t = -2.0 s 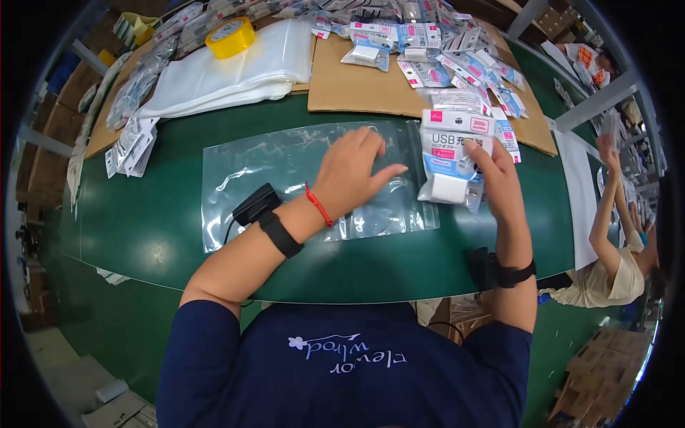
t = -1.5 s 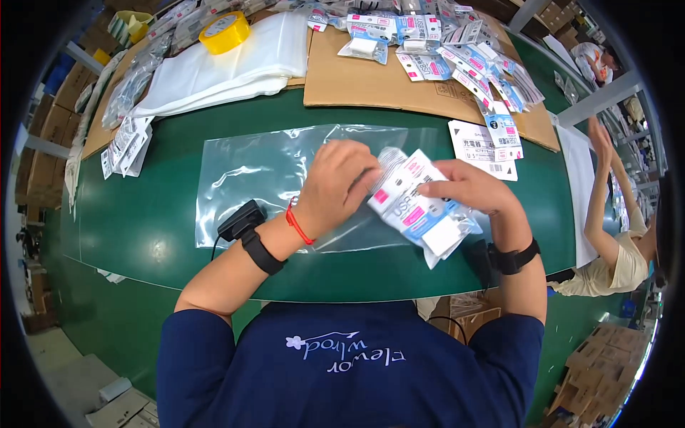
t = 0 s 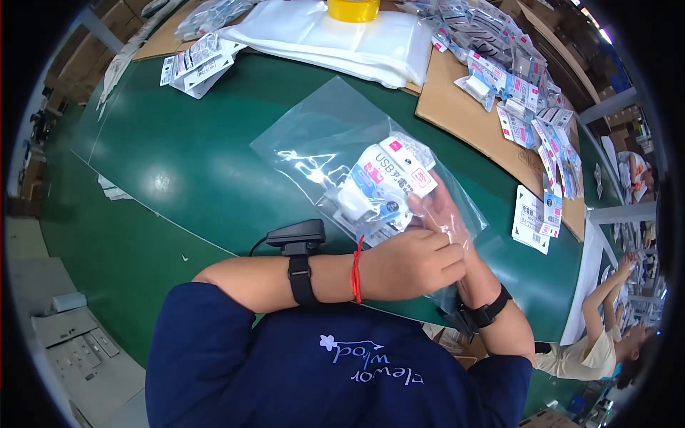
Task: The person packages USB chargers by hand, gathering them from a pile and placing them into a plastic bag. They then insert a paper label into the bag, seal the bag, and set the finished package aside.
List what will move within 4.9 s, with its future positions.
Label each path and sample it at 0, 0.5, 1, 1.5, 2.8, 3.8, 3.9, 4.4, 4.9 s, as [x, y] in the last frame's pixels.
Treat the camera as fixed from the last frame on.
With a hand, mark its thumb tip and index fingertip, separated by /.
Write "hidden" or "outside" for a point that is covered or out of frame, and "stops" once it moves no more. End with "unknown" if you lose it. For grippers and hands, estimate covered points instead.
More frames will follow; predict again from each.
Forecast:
clear plastic bag: [364, 187] [399, 196] [406, 204] [414, 207] [414, 207] [413, 204] [414, 203] [415, 203] [419, 200]
bunch of packaged USB chargers: [383, 187] [351, 144] [364, 136] stops
bunch of packaged USB chargers: hidden hidden hidden hidden [519, 196] [541, 260] [522, 276] [462, 263] [400, 171]
left hand: [446, 277]/[459, 259] [458, 331]/[474, 320] [390, 204]/[405, 157] [462, 252]/[500, 208] [505, 188]/[508, 149] [465, 262]/[465, 255] [464, 260]/[465, 253] [470, 287]/[484, 280] [473, 328]/[488, 316]
right hand: [409, 195]/[413, 172] [376, 143]/[380, 127] [447, 227]/[432, 210] [552, 162]/[559, 158] [549, 203]/[533, 169] [554, 252]/[551, 237] [537, 259]/[534, 241] [461, 247]/[458, 216] [436, 163]/[431, 149]

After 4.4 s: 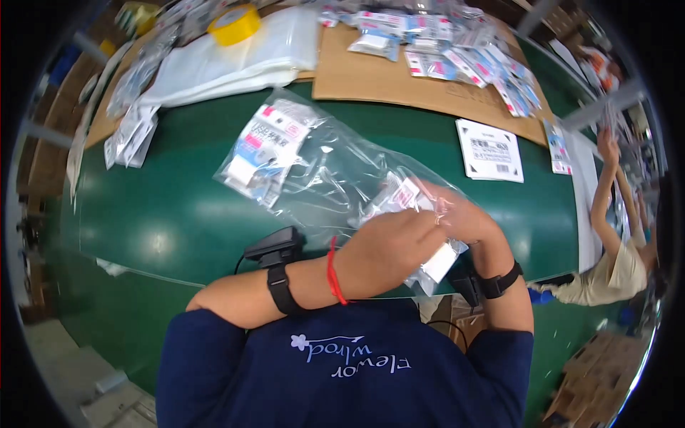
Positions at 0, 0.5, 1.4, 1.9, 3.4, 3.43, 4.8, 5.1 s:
clear plastic bag: [337, 184] [336, 179] [362, 192] [347, 194] stops
bunch of packaged USB chargers: [412, 225] [316, 160] [289, 144] [267, 138] stops
bunch of packaged USB chargers: hidden hidden hidden hidden [388, 123] [386, 123] [324, 167] [313, 156]
left hand: [424, 249]/[437, 235] [441, 292]/[452, 274] [379, 194]/[384, 150] [377, 234]/[401, 193] [344, 128]/[365, 126] [348, 128]/[370, 126] [302, 155]/[298, 106] [273, 133]/[291, 94]
right hand: [406, 209]/[396, 178] [340, 137]/[339, 125] [342, 186]/[331, 178] [547, 153]/[560, 130] [435, 126]/[436, 118] [425, 129]/[428, 121] [373, 61]/[370, 39] [387, 70]/[383, 44]

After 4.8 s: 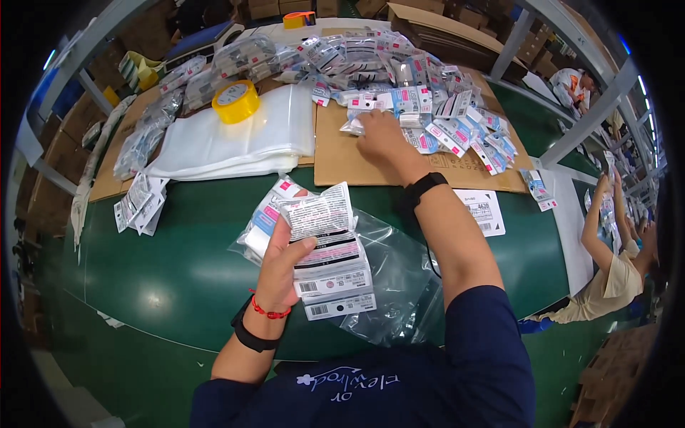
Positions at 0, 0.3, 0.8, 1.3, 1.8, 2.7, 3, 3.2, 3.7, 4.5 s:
clear plastic bag: [359, 267] [359, 267] [359, 267] [359, 267] [356, 266] [335, 258] [337, 258] [333, 259] [338, 268] [344, 277]
bunch of packaged USB chargers: [330, 251] [322, 244] [328, 244] [464, 247] [450, 319] [384, 285] [366, 268] [360, 270] [322, 260] [320, 258]
single packaged USB charger: [362, 120] [376, 133] [332, 262] [467, 248] [450, 325] [387, 286] [366, 268] [361, 272] [322, 260] [321, 258]
left hand: [311, 243]/[303, 195] [287, 227]/[297, 186] [320, 231]/[307, 188] [393, 294]/[387, 276] [409, 310]/[407, 304] [421, 347]/[421, 346] [426, 346]/[429, 357] [423, 345]/[425, 359] [418, 371]/[416, 376] [392, 315]/[403, 312]
right hand: [363, 137]/[359, 114] [378, 154]/[373, 127] [365, 302]/[343, 273] [479, 242]/[474, 217] [457, 314]/[449, 292] [392, 271]/[383, 256] [380, 252]/[378, 237] [391, 272]/[389, 269] [352, 276]/[344, 277] [505, 190]/[518, 172]

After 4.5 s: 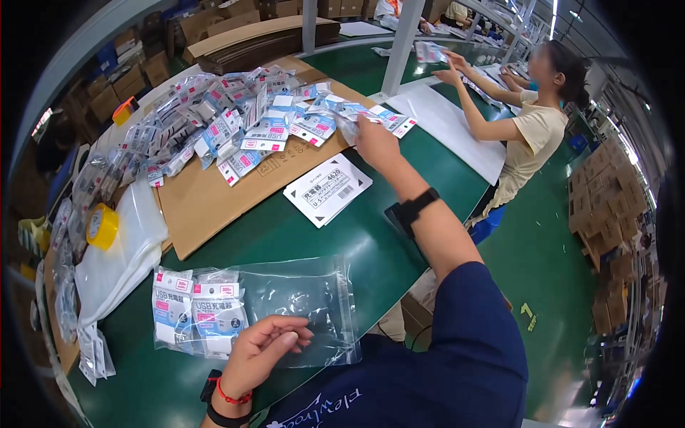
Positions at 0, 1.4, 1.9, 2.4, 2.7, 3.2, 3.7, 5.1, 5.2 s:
clear plastic bag: [257, 312] [257, 312] [257, 312] [257, 312] [255, 311] [246, 312] [245, 315] [241, 309] [240, 310]
bunch of packaged USB chargers: [351, 123] [205, 311] [272, 283] [291, 287] [366, 248] [339, 315] [258, 320] [232, 301] [230, 297]
left hand: [290, 333]/[305, 321] [195, 315]/[195, 286] [267, 302]/[258, 282] [276, 298]/[269, 285] [314, 320]/[307, 314] [319, 322]/[317, 316] [341, 345]/[339, 322] [300, 335]/[279, 316] [270, 332]/[245, 313]
right hand: [355, 143]/[359, 118] [287, 312]/[251, 278] [273, 289]/[268, 232] [301, 268]/[297, 230] [369, 222]/[355, 205] [314, 308]/[288, 288] [262, 307]/[256, 273] [246, 297]/[242, 299] [249, 301]/[246, 302]

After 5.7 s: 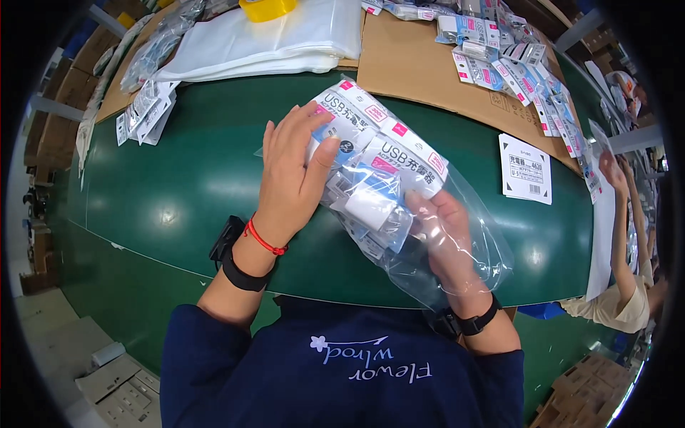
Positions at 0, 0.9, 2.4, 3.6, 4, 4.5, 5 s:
clear plastic bag: [387, 198] [389, 195] [401, 200] [401, 200] [401, 200] [401, 200] [410, 207]
bunch of packaged USB chargers: [334, 131] [336, 126] [321, 121] stops
bunch of packaged USB chargers: [391, 187] [389, 173] [375, 189] stops
white printed paper label: [526, 169] [526, 169] [519, 169] [463, 203] [458, 195] [495, 223] [471, 262]
left hand: [335, 144]/[327, 119] [343, 150]/[332, 123] [409, 215]/[415, 155] [416, 212]/[435, 189] [425, 184]/[439, 169] [404, 184]/[427, 178] [298, 111]/[325, 92]
right hand: [412, 195]/[400, 182] [405, 193]/[392, 187] [512, 191]/[518, 168] [526, 228]/[519, 208] [532, 238]/[524, 233] [530, 256]/[528, 246] [502, 282]/[501, 283]

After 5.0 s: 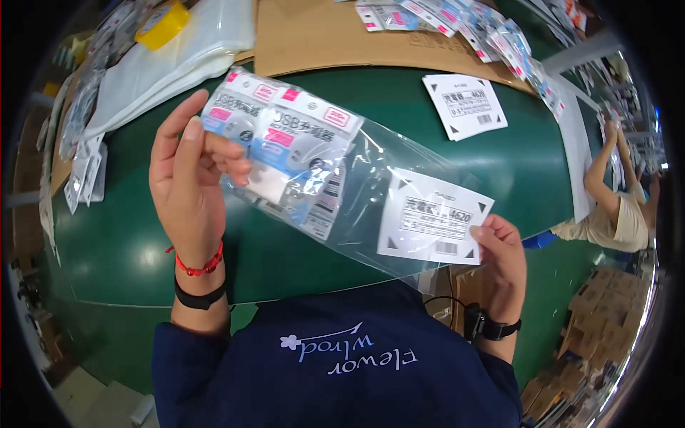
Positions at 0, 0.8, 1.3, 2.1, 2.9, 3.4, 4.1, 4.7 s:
clear plastic bag: [337, 182] [307, 169] [323, 155] [326, 176] [342, 183] [357, 185] [335, 178] [319, 178]
white printed paper label: [435, 217] [297, 143] [270, 127] [263, 130] stops
thin clear adhesive backing strip: hidden hidden hidden [449, 224] [447, 232] [525, 186] hidden hidden
left hand: [186, 130]/[208, 100] [187, 113]/[200, 97] [209, 111]/[224, 97] [361, 266]/[373, 241] [409, 278]/[404, 277] [401, 287]/[398, 281] [362, 281]/[369, 268] [316, 264]/[325, 255]
right hand: [477, 229]/[476, 230] [373, 169]/[368, 165] [339, 153]/[352, 150] [442, 263]/[437, 256] [430, 283]/[433, 277] [559, 199]/[549, 192] [545, 253]/[550, 254] [409, 154]/[392, 131]

